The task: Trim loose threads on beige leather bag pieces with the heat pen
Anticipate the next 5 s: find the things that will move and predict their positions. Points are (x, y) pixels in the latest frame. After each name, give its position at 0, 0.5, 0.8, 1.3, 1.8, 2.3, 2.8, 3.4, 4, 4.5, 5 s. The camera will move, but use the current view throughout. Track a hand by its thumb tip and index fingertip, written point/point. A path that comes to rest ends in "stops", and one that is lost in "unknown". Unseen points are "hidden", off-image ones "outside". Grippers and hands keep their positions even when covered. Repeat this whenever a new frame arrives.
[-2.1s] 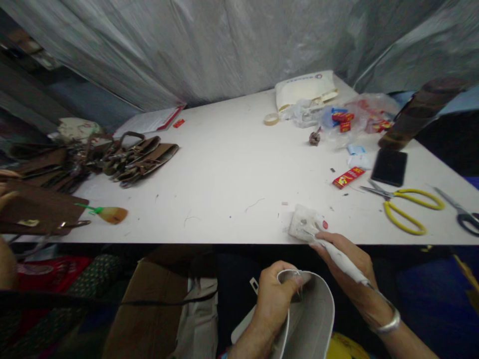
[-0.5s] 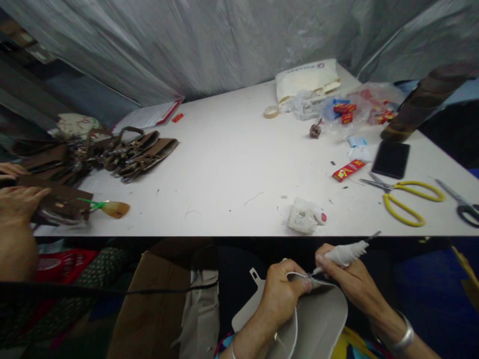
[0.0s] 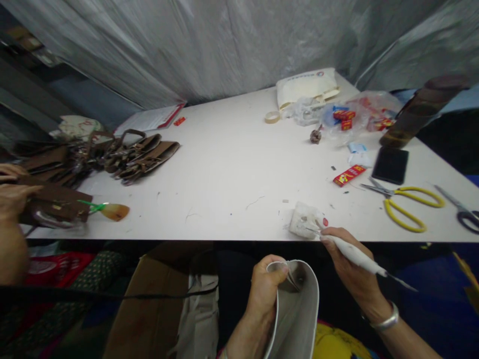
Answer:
beige leather bag: (294, 312) (296, 319) (298, 325) (303, 328) (300, 328) (300, 335) (299, 338) (298, 346) (241, 297) (237, 305) (237, 297)
white wrapped heat pen: (356, 256) (342, 255) (362, 252) (338, 250) (341, 273) (374, 306) (349, 299) (351, 301) (389, 340) (316, 336) (273, 311)
left hand: (292, 266)/(284, 266) (296, 269)/(288, 268) (300, 273)/(292, 270) (304, 277)/(296, 272) (299, 275)/(291, 274) (302, 280)/(294, 277) (298, 278)/(299, 279) (303, 290)/(303, 286) (183, 276)/(176, 269) (190, 292)/(185, 288) (199, 295)/(199, 291)
right hand: (323, 238)/(321, 237) (315, 240)/(314, 237) (324, 240)/(320, 242) (312, 253)/(313, 263) (309, 267)/(313, 279) (328, 292)/(316, 286) (313, 274)/(310, 271) (315, 273)/(314, 271) (337, 298)/(334, 284) (294, 311)/(280, 295) (282, 294)/(261, 288)

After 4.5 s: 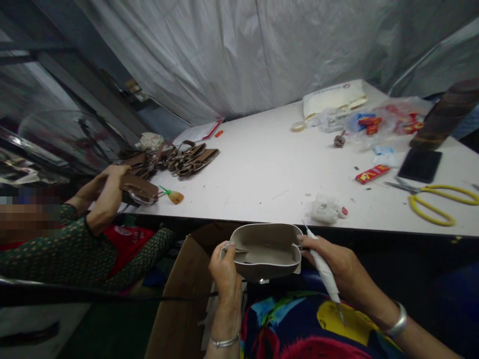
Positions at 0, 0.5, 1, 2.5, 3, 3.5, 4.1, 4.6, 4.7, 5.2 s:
beige leather bag: (266, 251) (265, 252) (261, 252) (257, 297) (271, 280) (288, 264) (313, 266) (314, 269) (315, 271) (319, 276)
white wrapped heat pen: (323, 269) (293, 262) (292, 265) (317, 267) (319, 255) (384, 237) (360, 223) (365, 220) (377, 218) (358, 221)
left hand: (233, 241)/(228, 242) (237, 249)/(235, 250) (236, 251)/(235, 251) (264, 264)/(271, 239) (289, 239)/(291, 236) (299, 229)/(287, 233) (318, 237)/(314, 238) (323, 241)/(318, 241) (323, 242)/(319, 242) (330, 248)/(325, 248)
right hand: (308, 255)/(298, 244) (300, 252)/(283, 245) (295, 258)/(282, 250) (283, 251)/(289, 246) (295, 236)/(298, 233) (350, 219)/(348, 219) (334, 213)/(334, 213) (338, 209)/(338, 212) (344, 208)/(342, 215) (333, 219)/(335, 234)

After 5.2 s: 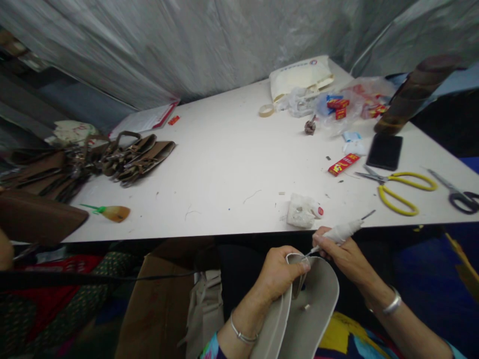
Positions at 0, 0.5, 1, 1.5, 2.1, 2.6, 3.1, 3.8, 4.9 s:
beige leather bag: (302, 307) (307, 308) (297, 297) (292, 295) (291, 299) (293, 302) (292, 301) (290, 306) outside
white wrapped heat pen: (341, 233) (323, 231) (368, 231) (340, 240) (346, 228) (329, 233) (324, 236) (335, 265) (377, 350)
left hand: (312, 267)/(305, 264) (312, 269)/(306, 268) (297, 256)/(292, 255) (290, 252)/(283, 250) (293, 255)/(286, 253) (293, 257)/(288, 256) (290, 254)/(284, 253) (289, 256)/(283, 255) (283, 289)/(291, 268)
right hand: (313, 234)/(316, 247) (301, 237)/(313, 252) (330, 216)/(327, 222) (313, 226)/(311, 226) (318, 222)/(315, 231) (302, 234)/(305, 246) (294, 237)/(299, 246) (307, 249)/(300, 240) (325, 302)/(339, 302)

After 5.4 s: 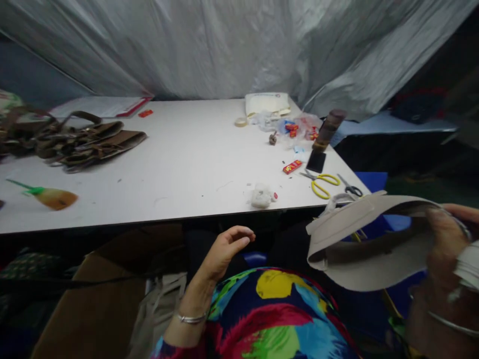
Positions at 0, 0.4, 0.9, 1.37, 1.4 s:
beige leather bag: (330, 264) (381, 254) (433, 244) (424, 243) (421, 242)
white wrapped heat pen: (380, 243) (452, 241) outside stops
left hand: (251, 240)/(251, 234) (234, 236)/(232, 232) (235, 238)/(232, 234) (314, 258)/(306, 256) (323, 263)/(314, 260)

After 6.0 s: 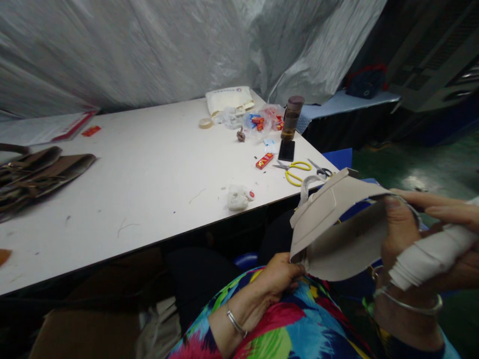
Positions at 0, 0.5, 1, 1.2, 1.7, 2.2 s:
left hand: (312, 271)/(301, 268) (308, 272)/(300, 267) (303, 274)/(300, 269) (304, 273)/(299, 268) (309, 269)/(301, 270) (309, 271)/(305, 274)

